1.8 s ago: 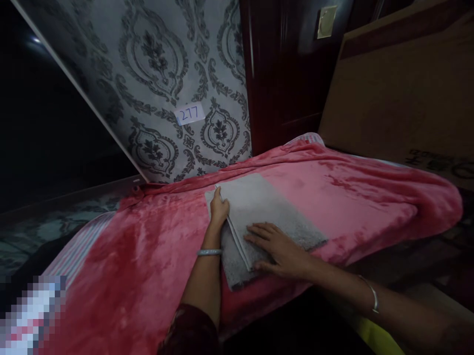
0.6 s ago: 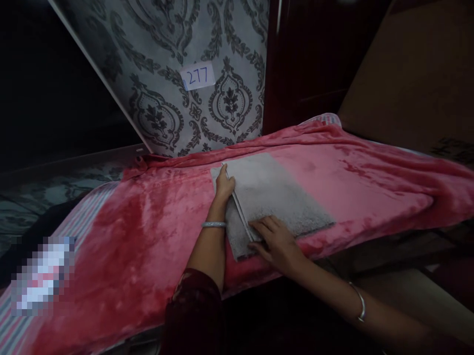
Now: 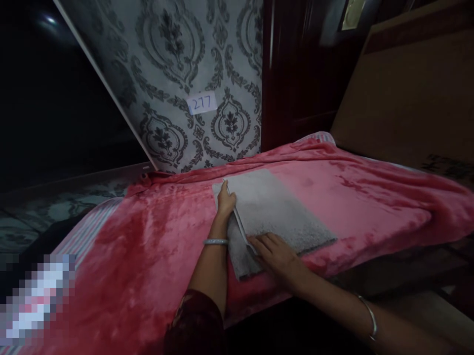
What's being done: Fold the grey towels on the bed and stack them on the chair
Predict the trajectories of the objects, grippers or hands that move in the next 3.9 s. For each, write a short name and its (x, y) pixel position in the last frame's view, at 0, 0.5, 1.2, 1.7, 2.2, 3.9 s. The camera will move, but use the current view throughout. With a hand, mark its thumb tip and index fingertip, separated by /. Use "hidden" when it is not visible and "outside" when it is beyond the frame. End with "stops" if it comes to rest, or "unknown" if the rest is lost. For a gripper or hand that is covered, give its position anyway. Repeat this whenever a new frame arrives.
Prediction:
folded grey towel: (268, 218) (269, 223) (268, 224) (265, 228) (265, 231) (264, 220)
left hand: (234, 195)/(228, 180) (228, 196)/(225, 179) (251, 192)/(244, 183) (249, 191)/(236, 182) (249, 192)/(240, 184) (223, 196)/(213, 189)
right hand: (260, 254)/(245, 240) (254, 252)/(247, 250) (252, 263)/(245, 256) (255, 195)/(253, 184) (248, 188)/(245, 181) (292, 196)/(288, 194)

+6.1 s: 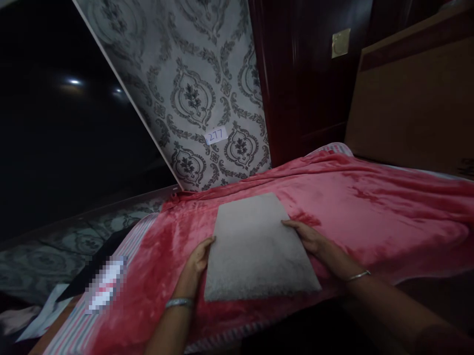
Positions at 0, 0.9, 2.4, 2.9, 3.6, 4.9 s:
folded grey towel: (256, 248) (252, 240) (254, 238) (247, 241) (255, 234) (254, 243)
left hand: (220, 241)/(221, 238) (220, 250)/(220, 244) (248, 205)/(246, 198) (269, 217)/(276, 210) (262, 195)/(262, 191) (259, 289)/(252, 257)

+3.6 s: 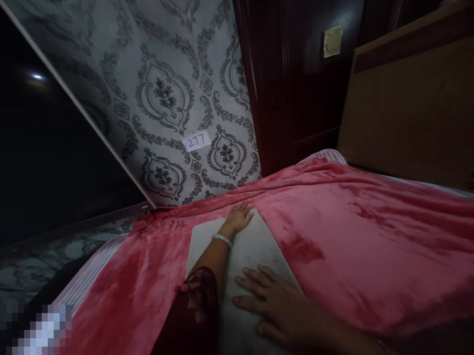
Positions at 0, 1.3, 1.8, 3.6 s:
folded grey towel: (244, 271) (243, 280) (246, 289) (241, 289)
left hand: (253, 214)/(252, 207) (250, 353)/(241, 304) (237, 343)/(233, 302) unknown
right hand: (261, 337)/(234, 302) (198, 244)/(194, 236) (221, 236)/(219, 218) (281, 263)/(278, 263)

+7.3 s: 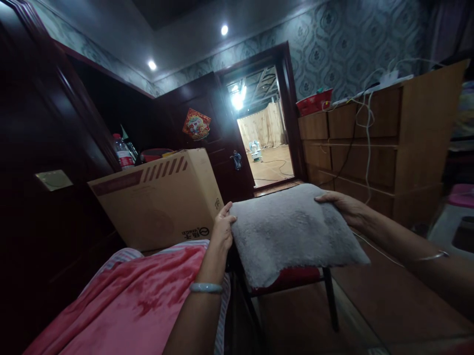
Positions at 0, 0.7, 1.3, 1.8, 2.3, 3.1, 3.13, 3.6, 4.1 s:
folded grey towel: (290, 233) (289, 237) (286, 236) (283, 232) (283, 233) (277, 234) (276, 235) (287, 241) (247, 287)
left hand: (237, 220)/(234, 202) (264, 228)/(252, 201) (273, 245)/(263, 207) (258, 250)/(255, 210) (258, 257)/(248, 212) (249, 254)/(235, 217) (247, 256)/(232, 219) outside/(148, 329) unknown
right hand: (316, 205)/(304, 199) (292, 224)/(283, 196) (299, 235)/(280, 200) (312, 231)/(291, 197) (313, 233)/(291, 197) (302, 235)/(280, 200) (302, 235)/(280, 200) (287, 227)/(276, 210) outside

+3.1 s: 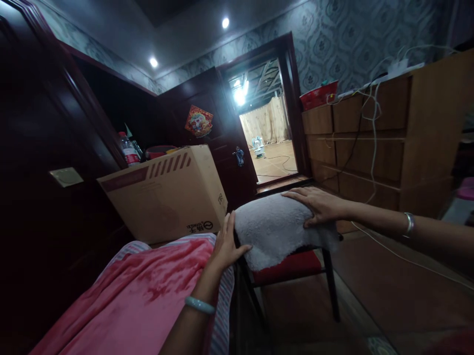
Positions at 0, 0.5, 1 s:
folded grey towel: (277, 227) (287, 232) (248, 272)
left hand: (248, 247)/(234, 212) (163, 347)/(157, 311) unknown
right hand: (302, 227)/(281, 194) (287, 219)/(276, 203) outside

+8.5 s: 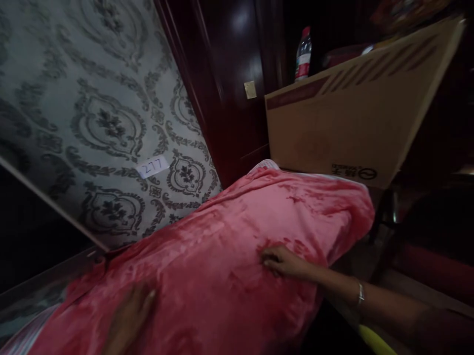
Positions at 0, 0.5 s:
left hand: (145, 298)/(146, 289) (214, 249)/(211, 239)
right hand: (264, 263)/(262, 267) (322, 188)/(316, 184)

